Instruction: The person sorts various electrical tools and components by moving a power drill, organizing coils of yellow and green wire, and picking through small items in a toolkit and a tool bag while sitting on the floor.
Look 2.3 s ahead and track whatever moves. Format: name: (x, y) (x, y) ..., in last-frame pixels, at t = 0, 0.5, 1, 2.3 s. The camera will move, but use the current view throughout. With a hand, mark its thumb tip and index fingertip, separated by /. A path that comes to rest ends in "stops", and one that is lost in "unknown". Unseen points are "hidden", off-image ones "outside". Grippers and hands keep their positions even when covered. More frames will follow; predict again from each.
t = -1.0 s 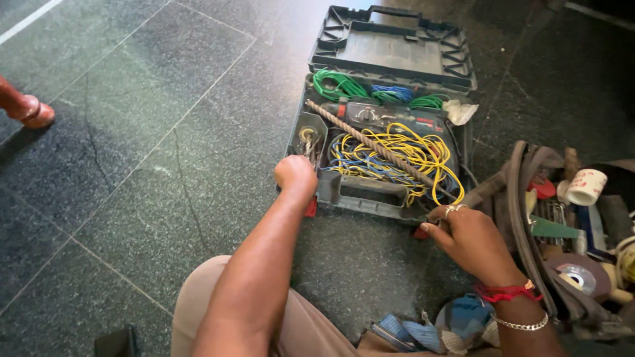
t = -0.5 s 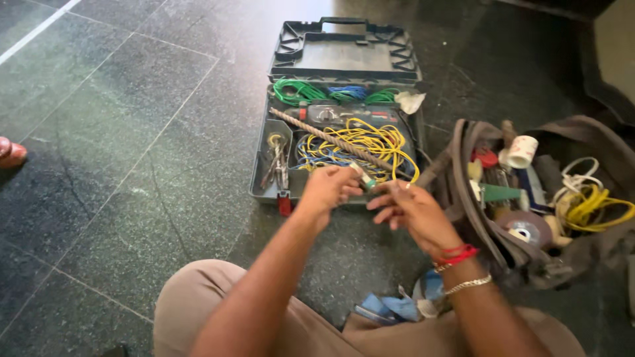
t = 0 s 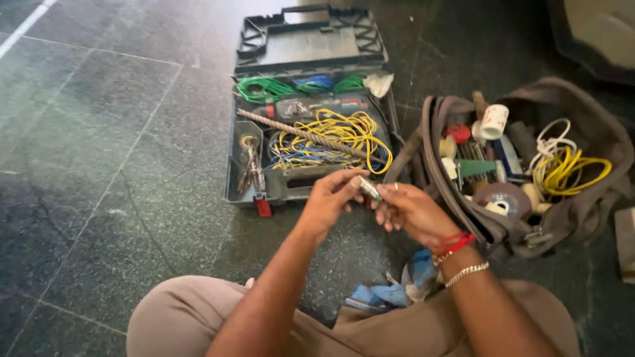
small silver and green component: (369, 188) (380, 186) (378, 183) (389, 188)
left hand: (359, 182)/(367, 175) (368, 180)/(369, 180) (368, 181)/(371, 178) (372, 189)/(376, 193)
right hand: (385, 186)/(376, 204) (382, 184)/(381, 179) (388, 178)/(377, 187) (387, 191)/(384, 191)

